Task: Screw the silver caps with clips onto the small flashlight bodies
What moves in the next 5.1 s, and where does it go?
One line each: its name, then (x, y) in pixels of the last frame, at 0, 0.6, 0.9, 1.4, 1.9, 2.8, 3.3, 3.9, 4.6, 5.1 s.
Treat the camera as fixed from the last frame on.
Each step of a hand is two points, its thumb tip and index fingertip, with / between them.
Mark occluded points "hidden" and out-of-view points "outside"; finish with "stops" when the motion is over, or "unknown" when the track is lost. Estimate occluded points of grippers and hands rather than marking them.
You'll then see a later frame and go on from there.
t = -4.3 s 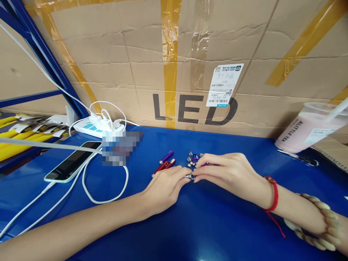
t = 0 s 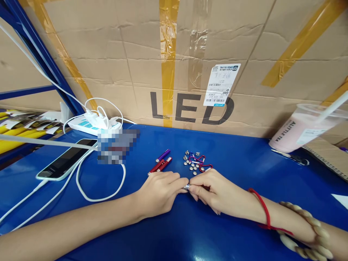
blue flashlight body: (183, 188) (184, 184) (181, 179) (171, 165) (173, 172) (174, 171) (170, 170) (170, 171) (172, 172) (176, 174)
silver end cap: (188, 187) (190, 184) (188, 178) (177, 160) (181, 167) (180, 167) (172, 164) (172, 165) (175, 167) (181, 171)
left hand: (184, 184)/(185, 187) (187, 183)/(188, 186) (185, 180)/(188, 183) (178, 163)/(176, 171) (181, 172)/(181, 178) (181, 170)/(178, 178) (182, 171)/(174, 175) (179, 168)/(174, 175) (181, 173)/(175, 177) (181, 175)/(178, 183)
right hand: (187, 187)/(199, 202) (186, 183)/(195, 200) (188, 174)/(192, 196) (195, 162)/(194, 157) (192, 162)/(186, 153) (192, 162)/(192, 160) (185, 172)/(183, 168) (185, 183)/(182, 174) (185, 179)/(188, 184) (193, 169)/(188, 163)

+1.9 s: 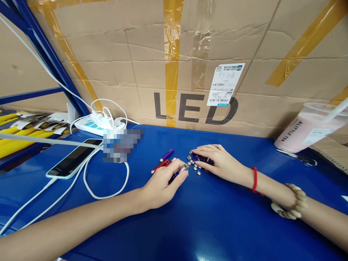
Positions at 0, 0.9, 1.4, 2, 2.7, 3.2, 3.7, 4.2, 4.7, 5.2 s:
blue flashlight body: (178, 171) (179, 171) (175, 170) (175, 170) (177, 171) (181, 173) (183, 175) (178, 168) (164, 155) hidden
silver end cap: (185, 167) (185, 167) (177, 163) (177, 164) (180, 166) (185, 170) (187, 174) (184, 164) hidden hidden
blue carabiner clip: hidden hidden hidden hidden hidden (192, 166) (190, 169) (190, 162) (175, 150) (164, 144)
left hand: (186, 172)/(185, 177) (186, 170)/(183, 178) (186, 170)/(179, 175) (184, 168)/(178, 174) (186, 172)/(179, 176) (186, 174)/(183, 182) (187, 178)/(184, 183) (182, 168)/(188, 159) (170, 150)/(178, 151) (155, 151)/(166, 146)
right hand: (196, 162)/(190, 153) (197, 162)/(196, 160) (190, 171)/(188, 168) (190, 182)/(186, 174) (190, 179)/(192, 183) (198, 169)/(193, 162) (195, 173)/(190, 167) (195, 169)/(186, 154) (195, 163)/(187, 158) (190, 171)/(186, 153)

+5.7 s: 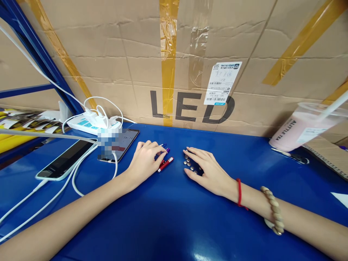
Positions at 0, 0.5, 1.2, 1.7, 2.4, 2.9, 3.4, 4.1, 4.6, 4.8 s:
purple flashlight body: (166, 152) (165, 150) (181, 172) (176, 170) (176, 171) (179, 175) (180, 173) (180, 178) (178, 171) (179, 171)
left hand: (165, 153)/(167, 155) (162, 150)/(167, 142) (181, 176)/(188, 173) (181, 172)/(183, 177) (181, 171)/(181, 175) (185, 177)/(181, 176) (183, 175)/(179, 176) (187, 180)/(182, 180) (182, 178)/(178, 180) (183, 178)/(179, 180)
right hand: (186, 170)/(183, 152) (186, 170)/(182, 154) (187, 172)/(179, 172) (186, 171)/(181, 165) (186, 168)/(185, 168) (187, 169)/(188, 166) (185, 171)/(184, 172) (186, 179)/(180, 181) (189, 165)/(181, 159) (188, 165)/(181, 161)

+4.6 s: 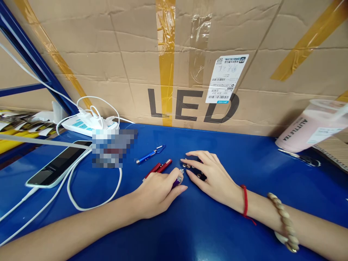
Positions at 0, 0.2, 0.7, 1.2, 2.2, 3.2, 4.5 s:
silver button battery: hidden (182, 170) (183, 171) (182, 181) hidden hidden hidden
right hand: (190, 170)/(181, 163) (189, 170)/(181, 165) (186, 171)/(186, 171) (185, 184)/(182, 185) (188, 168)/(185, 168) (186, 170)/(184, 167) (183, 178)/(184, 181)

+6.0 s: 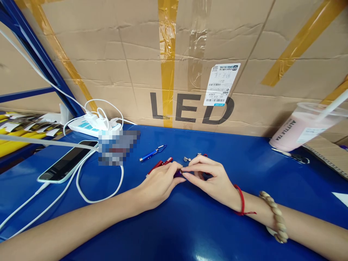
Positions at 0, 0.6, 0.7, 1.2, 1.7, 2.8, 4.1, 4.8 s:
left hand: (180, 176)/(181, 176) (179, 171)/(181, 168) (179, 172)/(180, 167) (176, 172)/(178, 169) (180, 174)/(180, 166) (181, 172)/(185, 170) (179, 171)/(185, 172) (177, 169)/(185, 170)
right hand: (185, 173)/(181, 171) (183, 171)/(177, 170) (183, 171)/(178, 170) (184, 171)/(180, 171) (183, 171)/(180, 172) (186, 171)/(187, 172) (183, 173)/(187, 177) (185, 171)/(185, 168)

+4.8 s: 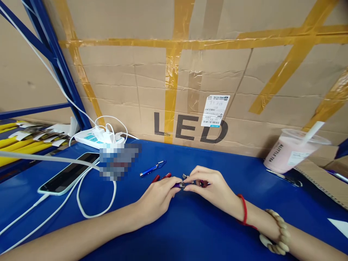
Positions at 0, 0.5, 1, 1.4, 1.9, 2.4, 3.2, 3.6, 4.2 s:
purple flashlight body: (177, 186) (178, 191) (180, 197) (180, 196) (180, 198) (179, 192) (176, 186) (179, 189) (179, 196)
silver end cap: (183, 186) (185, 191) (186, 198) (185, 197) (185, 198) (185, 193) (182, 185) (184, 188) (185, 196)
left hand: (177, 185)/(184, 187) (179, 191)/(184, 193) (181, 197)/(184, 200) (181, 196)/(178, 202) (182, 197)/(181, 204) (181, 194)/(185, 193) (177, 186)/(182, 187) (178, 189)/(181, 192) (179, 197)/(177, 200)
right hand: (184, 188)/(184, 185) (186, 192)/(187, 193) (187, 196)/(189, 201) (187, 196)/(190, 203) (186, 195)/(190, 212) (182, 191)/(189, 209) (186, 189)/(184, 182) (187, 190)/(184, 186) (183, 195)/(186, 195)

